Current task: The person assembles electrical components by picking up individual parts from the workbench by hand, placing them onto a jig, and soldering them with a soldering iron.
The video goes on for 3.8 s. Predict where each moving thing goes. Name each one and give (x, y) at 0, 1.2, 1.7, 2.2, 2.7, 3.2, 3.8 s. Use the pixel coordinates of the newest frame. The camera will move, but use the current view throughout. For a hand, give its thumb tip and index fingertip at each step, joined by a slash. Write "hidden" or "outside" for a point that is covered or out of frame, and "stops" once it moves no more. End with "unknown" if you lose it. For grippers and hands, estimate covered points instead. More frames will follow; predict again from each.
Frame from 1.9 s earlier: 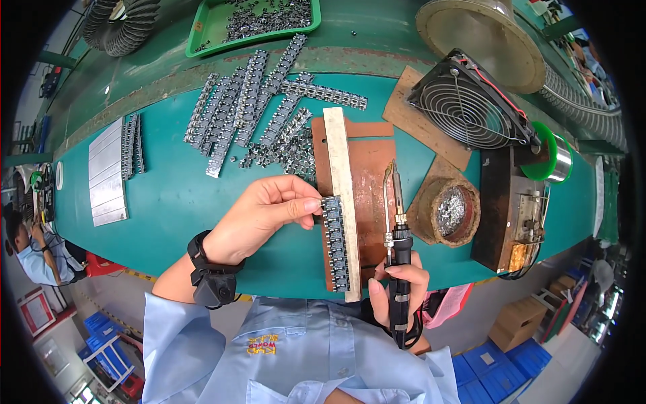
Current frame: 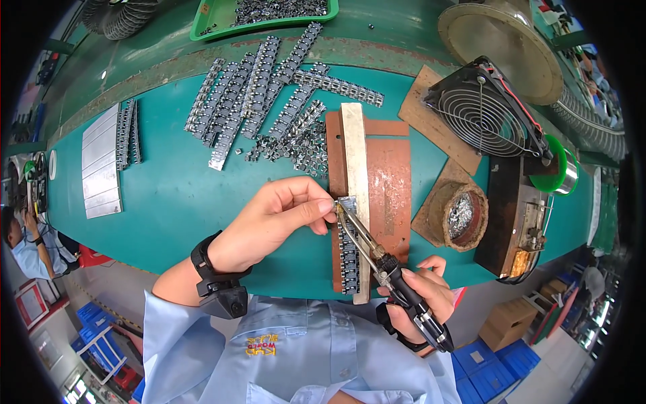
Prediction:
black soldering iron: (392, 275) (416, 267) (418, 264) (424, 259) (414, 258) stops
small metal component: hidden hidden hidden (269, 154) (329, 200) (333, 209) (334, 211)
right hand: (382, 306)/(403, 273) (393, 303)/(424, 269) (397, 293)/(426, 262) (411, 283)/(433, 252) (399, 282)/(426, 256) (393, 290)/(422, 261) (395, 298)/(422, 265)

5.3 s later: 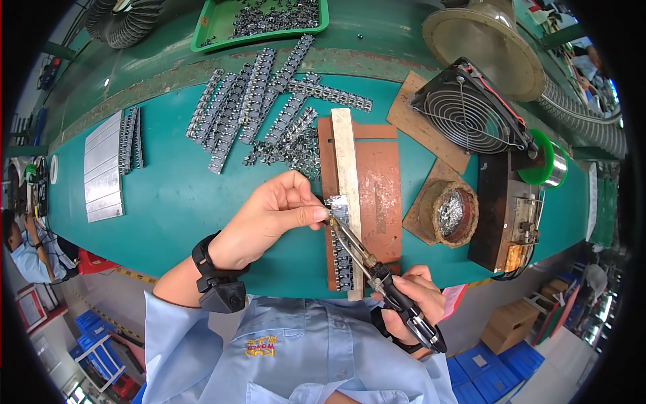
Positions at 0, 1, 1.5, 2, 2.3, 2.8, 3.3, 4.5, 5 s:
black soldering iron: (383, 281) (414, 259) (422, 266) (379, 263) (379, 264) (383, 258) (385, 259) (376, 237) (415, 236)
brown jig with white bar and circuit strip: (358, 205) (358, 205) (358, 205) (356, 207) (358, 208) (358, 207) (358, 208) (346, 175) (351, 170)
small metal component: hidden hidden hidden hidden (266, 156) (284, 163) (295, 156) (317, 82) (314, 161)
left hand: (321, 211)/(308, 203) (320, 205)/(310, 197) (252, 166)/(246, 160) (245, 157)/(237, 153) (259, 165)/(254, 157) (276, 170)/(272, 161) (287, 164)/(288, 157) (307, 83)/(315, 80) (297, 169)/(309, 163)
right hand: (381, 314)/(395, 277) (396, 283)/(428, 269) (406, 279)/(433, 268) (341, 296)/(370, 273) (341, 296)/(368, 275) (342, 295)/(372, 272) (343, 296)/(375, 273) (343, 267)/(368, 247) (373, 276)/(409, 242)

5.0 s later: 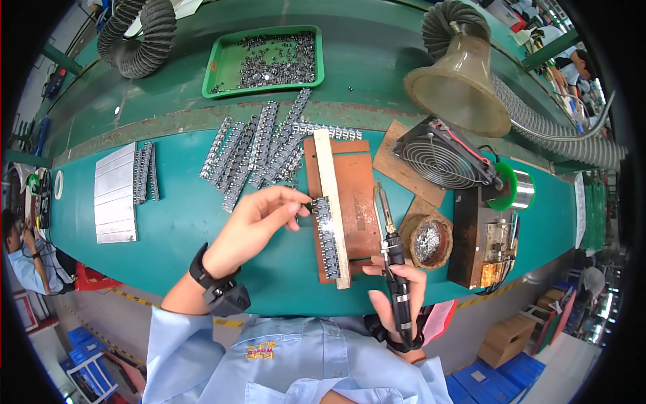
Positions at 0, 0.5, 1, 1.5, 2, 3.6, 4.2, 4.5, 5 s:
black soldering iron: (395, 261) (391, 259) (387, 261) (386, 262) (391, 281) (369, 278) (403, 264) (398, 265) (397, 265)
small metal component: (311, 203) (312, 218) (314, 221) (316, 221) (314, 219) hidden (319, 220) hidden hidden
left hand: (298, 209)/(307, 204) (305, 223)/(308, 216) (309, 224)/(309, 220) (311, 224)/(314, 224) (309, 220)/(315, 227) unknown
right hand: (361, 294)/(390, 265) (381, 294)/(398, 260) (372, 303)/(391, 267) (371, 303)/(391, 269) (381, 314)/(406, 281) (367, 310)/(380, 276) (388, 291)/(418, 273) (381, 296)/(412, 274) (381, 297)/(411, 273)

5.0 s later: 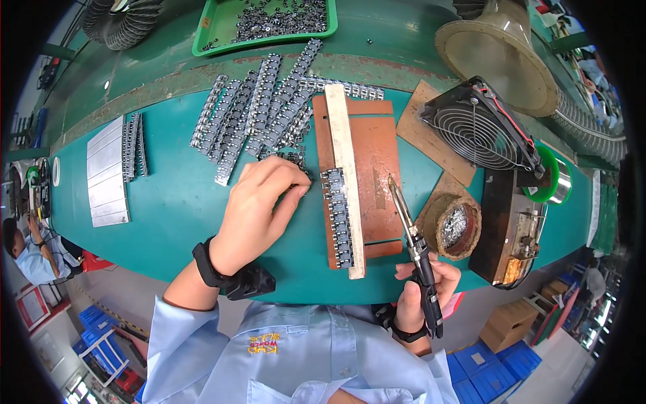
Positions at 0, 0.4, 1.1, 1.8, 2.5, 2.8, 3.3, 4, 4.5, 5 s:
black soldering iron: (418, 252) (417, 253) (415, 254) (409, 262) (391, 275) (388, 275) (387, 274) (391, 275) (388, 278) (460, 296)
small metal component: (309, 185) (322, 203) (324, 207) (325, 208) stops
left hand: (299, 192)/(301, 187) (314, 207)/(312, 194) (320, 209)/(315, 193) (320, 210)/(320, 219) (323, 208)/(323, 219) (325, 210)/(323, 220) (325, 207)/(325, 220) stops
right hand: (398, 288)/(433, 263) (398, 288)/(432, 262) (398, 285)/(430, 264) (402, 293)/(423, 263) (383, 309)/(407, 280) (376, 307)/(404, 281) (376, 303)/(401, 279) (379, 308)/(406, 281) (378, 309)/(403, 283) (436, 310)/(458, 296)

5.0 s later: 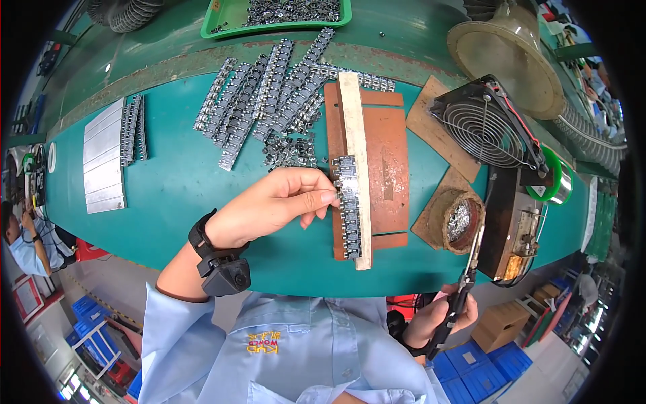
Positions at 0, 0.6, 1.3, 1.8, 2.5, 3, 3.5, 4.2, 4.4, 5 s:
black soldering iron: (462, 291) (438, 268) (424, 261) (431, 261) (431, 258) (428, 258) (432, 252) (430, 248) (435, 245) (431, 242)
small metal component: hidden (313, 179) (319, 164) (322, 168) (322, 170) (326, 187) (330, 181) (338, 202) (332, 198) (328, 197)
left hand: (334, 196)/(337, 208) (304, 187)/(306, 175) (312, 180)/(312, 175) (311, 177)/(310, 171) (311, 180)/(314, 172) (314, 195)/(315, 188) (318, 188)/(322, 178) (326, 205)/(334, 199) (323, 202)/(329, 198) (322, 201)/(323, 195)
right hand: (439, 304)/(460, 292) (427, 296)/(449, 279) (410, 274)/(432, 264) (416, 273)/(435, 268) (412, 274)/(440, 257) (413, 276)/(437, 261) (419, 268)/(438, 250) (418, 267)/(437, 248) (427, 266)/(442, 245) (424, 266)/(439, 246)

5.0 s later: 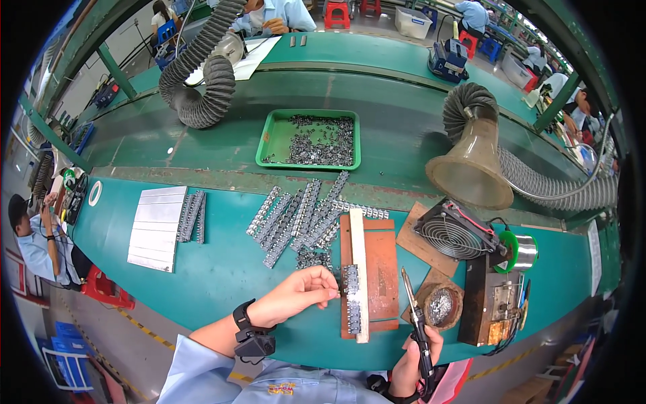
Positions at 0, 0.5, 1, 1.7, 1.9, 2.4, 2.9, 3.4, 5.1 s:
black soldering iron: (419, 325) (419, 327) (418, 325) (406, 337) (393, 345) (387, 343) (389, 343) (386, 346) (405, 334)
left hand: (335, 294)/(336, 291) (339, 300)/(336, 296) (340, 299)/(337, 295) (342, 297)/(339, 293) (343, 297)/(340, 294) (344, 297)/(340, 294) (344, 297)/(339, 294) (344, 298)/(338, 294) (318, 283)/(318, 278)
right hand: (413, 343)/(426, 328) (413, 347)/(428, 330) (413, 347)/(427, 329) (401, 359)/(418, 341) (387, 367)/(407, 350) (381, 362)/(398, 348) (382, 363)/(400, 348) (380, 366)/(398, 349) (393, 355)/(414, 342)

